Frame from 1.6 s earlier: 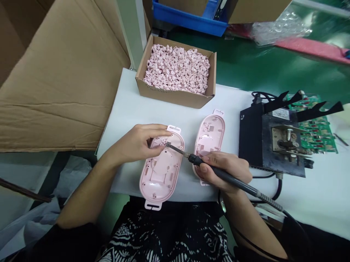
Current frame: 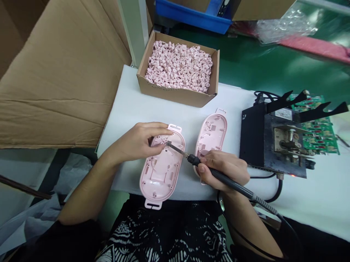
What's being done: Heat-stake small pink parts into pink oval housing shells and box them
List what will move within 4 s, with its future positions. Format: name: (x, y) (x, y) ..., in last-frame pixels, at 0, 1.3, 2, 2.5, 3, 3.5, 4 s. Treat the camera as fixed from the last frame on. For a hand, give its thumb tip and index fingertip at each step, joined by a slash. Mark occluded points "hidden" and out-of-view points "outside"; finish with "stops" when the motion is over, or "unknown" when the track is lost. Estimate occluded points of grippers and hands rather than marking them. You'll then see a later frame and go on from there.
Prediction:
pink oval housing shell: (162, 166) (161, 161) (159, 152) stops
pink oval housing shell: (211, 144) (211, 144) (208, 145) (202, 150) stops
black soldering iron: (221, 176) (271, 175) (252, 178) (258, 178) (257, 174) (255, 174) (253, 175)
left hand: (163, 143)/(174, 134) (162, 139)/(171, 129) (201, 124)/(198, 121) (196, 129)/(195, 129) (196, 129)/(194, 129) (196, 131)/(195, 130) (196, 132)/(196, 130)
right hand: (198, 163)/(201, 168) (260, 160)/(255, 162) (237, 155)/(237, 162) (242, 158)/(239, 159) (237, 154)/(237, 157) (234, 153)/(235, 157) (233, 155)/(234, 160)

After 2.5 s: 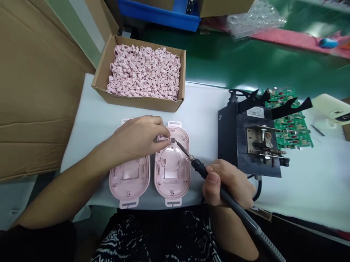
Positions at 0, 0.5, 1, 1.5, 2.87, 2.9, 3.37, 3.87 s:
black soldering iron: (224, 194) (224, 188) (223, 188) (221, 188) (218, 190) stops
right hand: (210, 171)/(206, 174) (207, 165)/(205, 171) (204, 165)/(203, 171) (203, 167)/(203, 174) (202, 169)/(202, 175) (202, 169)/(201, 175) (200, 169)/(200, 175) (202, 167)/(201, 173)

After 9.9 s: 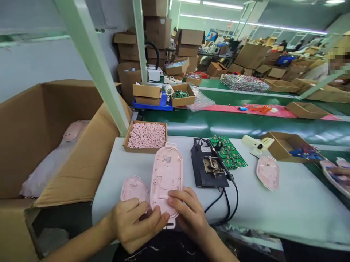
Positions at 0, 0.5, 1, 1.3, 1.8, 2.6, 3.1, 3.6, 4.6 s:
pink oval housing shell: (135, 196) (146, 185) (146, 183) (146, 183) (146, 183) (146, 183) (146, 183) (146, 182) (147, 180)
pink oval housing shell: (167, 183) (176, 185) (177, 185) (176, 183) (176, 182) stops
small pink plastic part: hidden hidden hidden hidden hidden (145, 139) (145, 167) (146, 167) hidden
small pink plastic part: hidden hidden hidden hidden hidden (157, 131) (174, 165) (176, 165) hidden
left hand: (155, 214)/(164, 217) (155, 207)/(159, 206) (145, 173)/(148, 170) (149, 138)/(149, 140) (144, 133)/(145, 135) (143, 141)/(147, 142) (143, 167)/(146, 169) (145, 165)/(148, 169) (149, 164)/(147, 154)
right hand: (177, 208)/(171, 202) (182, 206)/(177, 200) (190, 203)/(181, 200) (185, 203)/(177, 204) (156, 138)/(157, 139) (160, 133)/(156, 133) (176, 165)/(174, 166) (176, 166)/(175, 166) (180, 162)/(173, 154)

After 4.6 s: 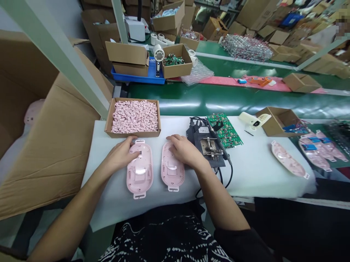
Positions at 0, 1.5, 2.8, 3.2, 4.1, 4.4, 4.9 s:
black soldering iron: (221, 146) (221, 146) (221, 146) (221, 146) (221, 146) (221, 143) (289, 156)
pink oval housing shell: (173, 166) (172, 179) (181, 201) (182, 200) (179, 197) (180, 195) (171, 199)
left hand: (139, 151)/(137, 139) (171, 162)/(172, 160) (178, 181)/(183, 166) (179, 181)/(183, 165) (180, 175)/(177, 162) (178, 170)/(170, 159) (166, 175)/(162, 162)
right hand: (174, 146)/(166, 138) (178, 160)/(164, 154) (184, 178)/(177, 171) (186, 177)/(179, 168) (196, 169)/(193, 152) (223, 144)/(226, 135) (263, 186)/(286, 167)

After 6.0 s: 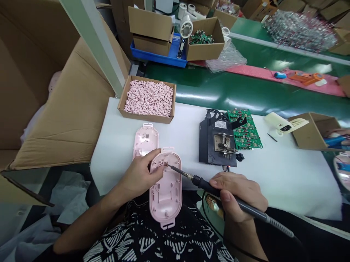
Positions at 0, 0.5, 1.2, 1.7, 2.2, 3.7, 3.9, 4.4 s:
black soldering iron: (227, 197) (221, 197) (219, 199) (218, 196) (220, 193) (244, 187) (247, 188) (240, 189)
pink oval housing shell: (146, 146) (146, 146) (146, 146) (146, 146) (146, 146) (146, 146) (145, 151) (154, 181)
pink oval housing shell: (166, 188) (166, 189) (166, 191) (166, 190) (166, 190) (179, 162) stops
left hand: (164, 167)/(165, 153) (163, 169)/(165, 154) (163, 169)/(166, 164) (163, 169)/(166, 162) (164, 169)/(168, 156) (168, 142)/(167, 128) (145, 136)/(141, 125) (151, 157)/(148, 141)
right hand: (222, 191)/(213, 185) (215, 190)/(207, 188) (214, 191)/(206, 191) (214, 188)/(206, 188) (215, 186)/(208, 185) (243, 179)/(236, 172) (260, 188)/(239, 177) (263, 192)/(235, 181)

